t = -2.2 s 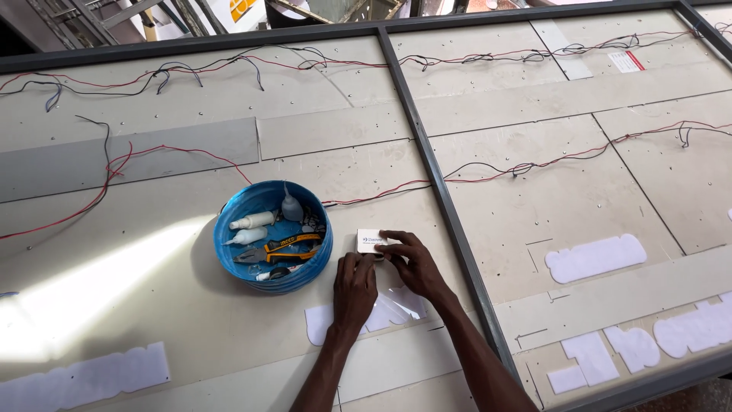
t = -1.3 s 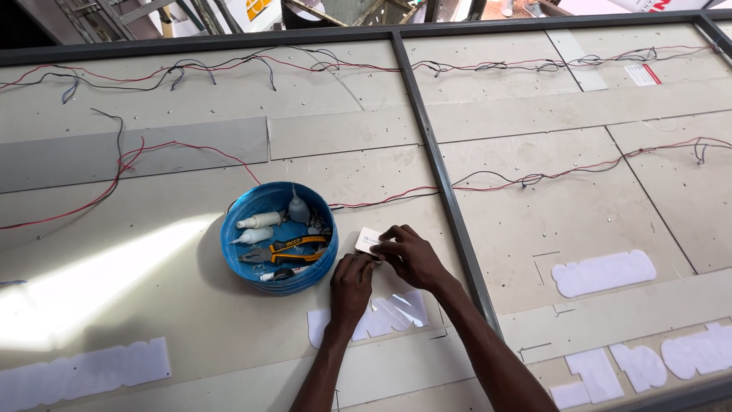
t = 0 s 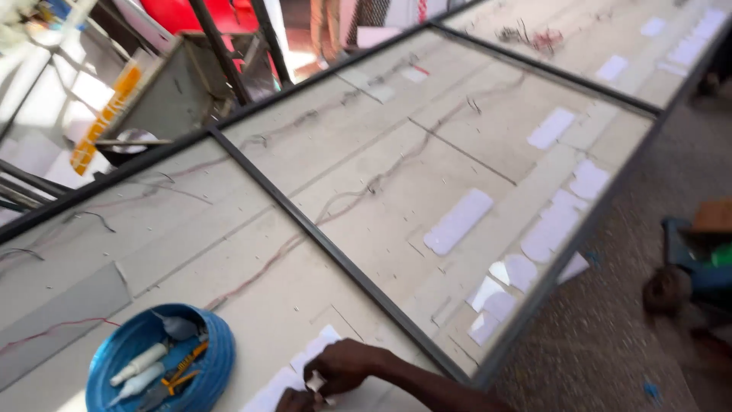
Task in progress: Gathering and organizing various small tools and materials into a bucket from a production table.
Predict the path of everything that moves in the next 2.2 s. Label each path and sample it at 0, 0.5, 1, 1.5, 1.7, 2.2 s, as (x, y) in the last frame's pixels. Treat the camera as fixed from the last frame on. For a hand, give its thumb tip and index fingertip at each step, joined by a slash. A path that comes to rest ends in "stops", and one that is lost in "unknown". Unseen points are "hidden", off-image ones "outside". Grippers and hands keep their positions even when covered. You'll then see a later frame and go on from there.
small white cardboard box: (317, 387) (305, 408) outside outside outside outside
right hand: (321, 394)/(309, 384) outside/(292, 403) outside outside outside outside

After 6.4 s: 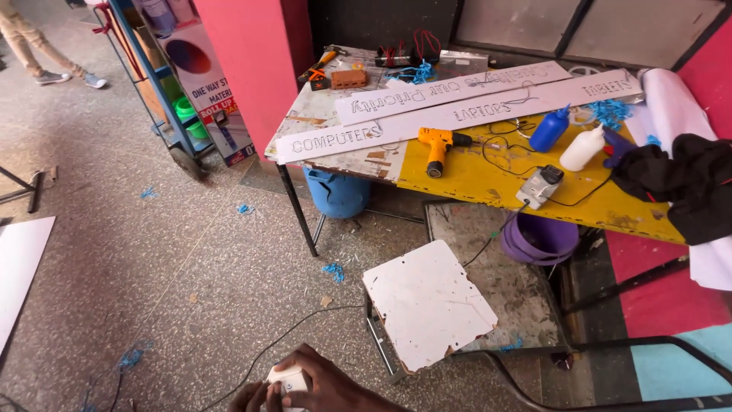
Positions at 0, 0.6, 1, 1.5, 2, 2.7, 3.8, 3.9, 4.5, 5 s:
small white cardboard box: (289, 385) (308, 365) (309, 390) (290, 399) outside outside outside outside outside outside
left hand: (286, 391)/(272, 387) (293, 380)/(292, 362) (296, 396)/(291, 383) (282, 402)/(277, 385) outside outside unknown
right hand: (284, 402)/(278, 374) (296, 373)/(295, 353) (293, 385)/(283, 370) (272, 389)/(272, 390) outside outside outside outside outside outside

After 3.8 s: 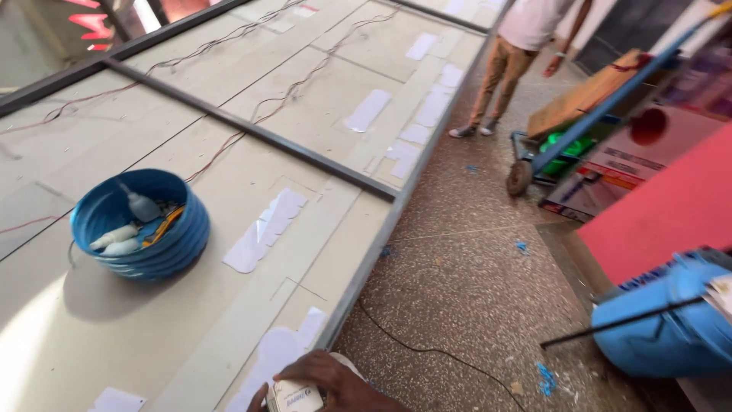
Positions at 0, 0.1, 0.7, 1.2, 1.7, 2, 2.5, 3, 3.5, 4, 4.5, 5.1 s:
small white cardboard box: (295, 396) (281, 382) (230, 251) (163, 230) (140, 221) stops
right hand: outside/(279, 380) (279, 397)/(258, 358) (230, 259)/(207, 240) (164, 242)/(144, 227) (146, 210)/(136, 199) (188, 329)/(182, 325) outside outside outside unknown

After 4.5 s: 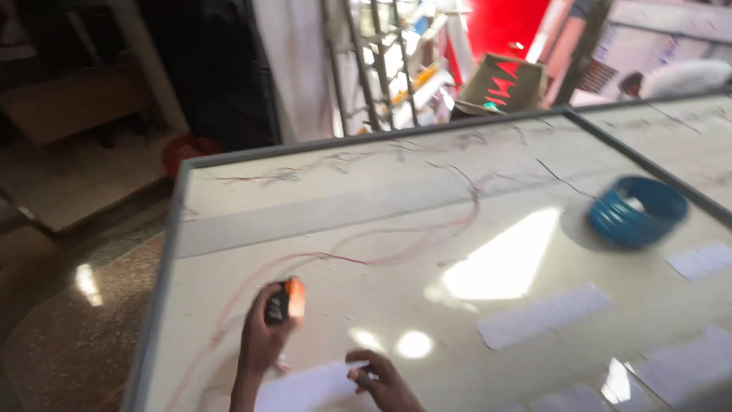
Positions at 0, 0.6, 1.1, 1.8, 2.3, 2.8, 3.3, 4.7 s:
black and orange box: (285, 302) (556, 371) (652, 301) outside outside (695, 280) (699, 274) outside
blue plastic bucket: (637, 212) (637, 212) (637, 212) (647, 238) (673, 259) (673, 260) (671, 260) (649, 271)
left hand: (295, 317)/(282, 289) (552, 392)/(538, 351) (643, 299)/(649, 282) (683, 267)/(677, 261) (710, 295)/(671, 264) (703, 296)/(676, 266) (700, 296)/(677, 264) (631, 283)/(596, 270)
right hand: (351, 372)/(347, 360) (558, 383)/(556, 360) (642, 318)/(636, 294) outside outside/(710, 248) (703, 286)/(671, 267) (697, 283)/(671, 264) outside/(716, 237)

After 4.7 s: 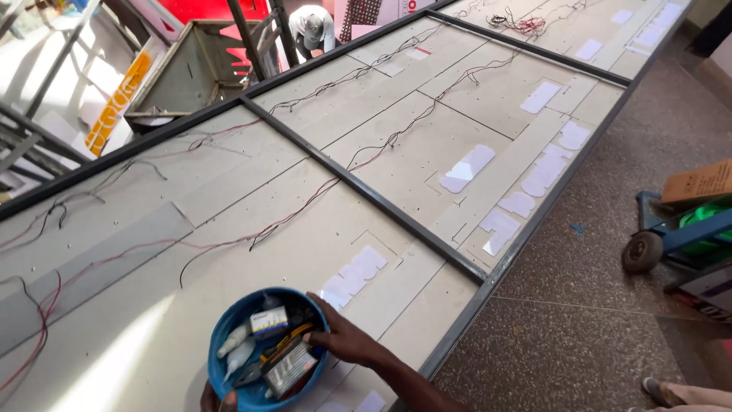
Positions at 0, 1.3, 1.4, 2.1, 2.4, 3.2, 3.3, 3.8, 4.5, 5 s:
blue plastic bucket: (270, 349) outside outside outside outside outside outside outside outside outside
left hand: (231, 393)/(216, 373) outside/(260, 403) outside/(262, 407) outside outside outside outside outside outside outside/(553, 383)
right hand: (305, 334)/(305, 292) outside outside outside outside outside outside outside outside outside

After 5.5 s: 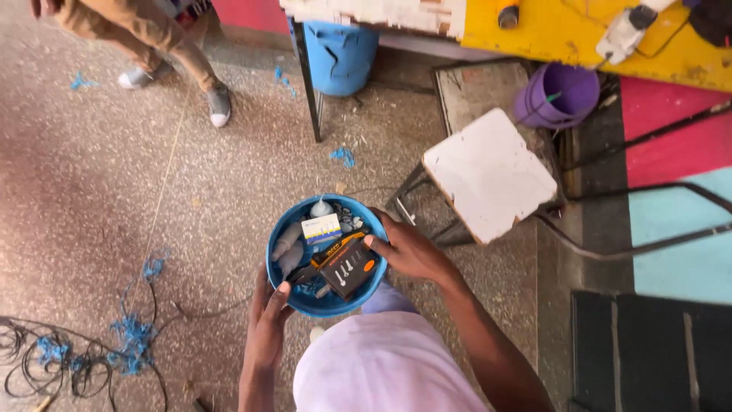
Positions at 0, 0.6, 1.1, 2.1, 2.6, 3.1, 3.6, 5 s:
blue plastic bucket: (327, 255) (356, 96) outside outside outside outside stops
orange cordless drill: (509, 11) (509, 11) (509, 11) (509, 11) (509, 11) (509, 11) (509, 11) outside
left hand: (286, 285)/(275, 254) (323, 84)/(303, 84) outside outside outside outside outside outside
right hand: (366, 239)/(361, 210) (395, 54)/(388, 47) outside outside outside outside outside outside

